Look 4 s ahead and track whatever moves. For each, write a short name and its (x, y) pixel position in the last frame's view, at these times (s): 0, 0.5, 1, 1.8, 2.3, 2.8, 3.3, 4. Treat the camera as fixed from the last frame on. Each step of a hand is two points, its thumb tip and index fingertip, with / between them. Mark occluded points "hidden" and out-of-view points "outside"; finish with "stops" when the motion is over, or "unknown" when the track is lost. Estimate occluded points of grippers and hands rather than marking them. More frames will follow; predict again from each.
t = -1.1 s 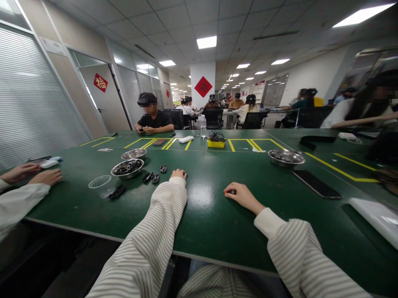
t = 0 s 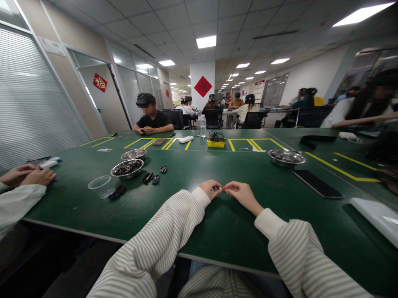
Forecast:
small dark USB drive with metal plug: (218, 188) (217, 188) (217, 186) (206, 180) (197, 177) (188, 176) (181, 174) (195, 179)
left hand: (221, 192)/(221, 188) (221, 190)/(221, 187) (220, 190)/(220, 186) (210, 179)/(211, 177) (186, 174)/(187, 173) (188, 176)/(188, 171) (218, 199)/(224, 188) (197, 180)/(197, 176)

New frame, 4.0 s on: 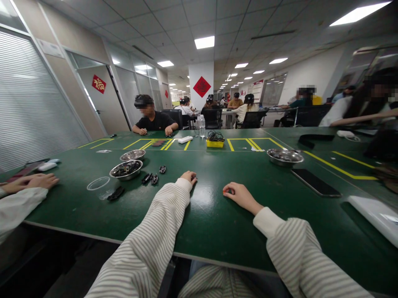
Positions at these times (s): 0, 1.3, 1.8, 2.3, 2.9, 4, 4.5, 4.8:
small red cap: hidden (223, 188) (222, 189) (221, 187) hidden hidden (191, 177) (192, 176)
small dark USB drive with metal plug: (194, 179) (216, 188) (216, 188) (216, 186) hidden hidden hidden hidden
left hand: (196, 180)/(196, 176) (219, 192)/(220, 188) (220, 191)/(220, 188) (218, 189)/(219, 185) (193, 176)/(193, 175) (190, 177)/(191, 176) (191, 181)/(191, 177) (185, 176)/(183, 175)
right hand: (225, 194)/(224, 192) (224, 191)/(222, 188) (223, 190)/(222, 188) (224, 191)/(219, 185) (223, 193)/(219, 184) (223, 193)/(219, 187) stops

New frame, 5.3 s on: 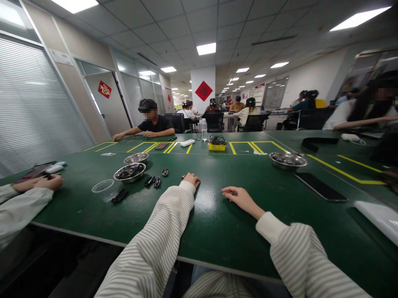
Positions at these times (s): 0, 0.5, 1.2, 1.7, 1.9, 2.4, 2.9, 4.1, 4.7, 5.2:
small red cap: hidden hidden (229, 194) (229, 191) (227, 191) (227, 191) (227, 191) hidden hidden (192, 177)
small dark USB drive with metal plug: (183, 176) (183, 176) (198, 183) (211, 188) (221, 191) (221, 191) (220, 191) hidden hidden hidden
left hand: (200, 183)/(200, 183) (229, 194)/(232, 190) (193, 179)/(191, 173) (211, 189)/(212, 187) (221, 195)/(223, 192) (222, 195)/(223, 191) (221, 194)/(222, 190) (201, 180)/(202, 177) (191, 178)/(191, 176) (189, 178)/(189, 174)

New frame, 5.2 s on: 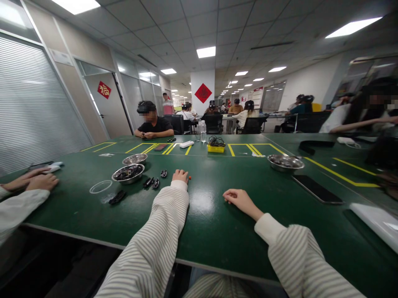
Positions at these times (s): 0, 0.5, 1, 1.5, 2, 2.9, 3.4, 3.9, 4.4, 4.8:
small red cap: (190, 178) (216, 194) (227, 198) (226, 196) (225, 193) (225, 193) (225, 193) (224, 194) hidden hidden
small dark USB drive with metal plug: hidden (181, 178) (181, 178) (197, 185) (218, 192) (219, 192) (220, 192) (218, 193) hidden hidden
left hand: (187, 180)/(188, 175) (216, 194)/(216, 193) (224, 197)/(224, 191) (190, 181)/(192, 180) (221, 198)/(224, 191) (222, 195)/(223, 190) (222, 196)/(223, 192) (223, 196)/(224, 193) (201, 181)/(203, 181) (190, 179)/(191, 177)

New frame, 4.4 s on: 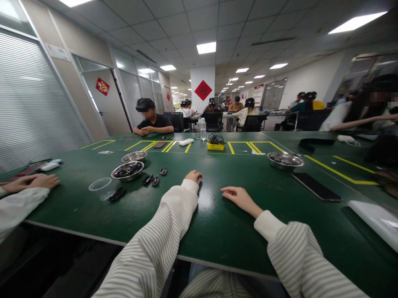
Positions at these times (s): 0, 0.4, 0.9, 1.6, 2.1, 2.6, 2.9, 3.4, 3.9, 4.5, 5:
small red cap: hidden hidden hidden (226, 192) (225, 192) (226, 190) (224, 190) (225, 191) (207, 183) (190, 174) (206, 185)
small dark USB drive with metal plug: hidden hidden hidden (183, 175) (201, 179) (220, 188) (219, 190) (220, 190) hidden hidden (183, 176)
left hand: (201, 179)/(202, 178) (190, 176)/(191, 175) (189, 177)/(190, 172) (208, 182)/(209, 175) (202, 182)/(205, 175) (219, 192)/(223, 186) (221, 193)/(224, 188) (222, 194)/(225, 192) (190, 175)/(191, 174) (184, 177)/(184, 173) (210, 189)/(212, 184)

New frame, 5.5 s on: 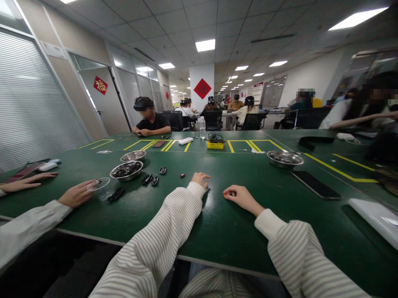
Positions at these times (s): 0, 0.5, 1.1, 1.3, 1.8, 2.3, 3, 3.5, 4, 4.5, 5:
small dark USB drive with metal plug: (182, 175) (194, 178) (218, 191) (219, 190) (218, 190) hidden hidden hidden (183, 176) (187, 176) (218, 190)
left hand: (207, 184)/(210, 179) (195, 180)/(197, 174) (219, 195)/(223, 190) (219, 195)/(223, 191) (221, 194)/(224, 191) (207, 181)/(211, 179) (189, 177)/(190, 171) (194, 179)/(194, 177) (220, 196)/(224, 190) (188, 177)/(187, 175) (219, 194)/(222, 189)

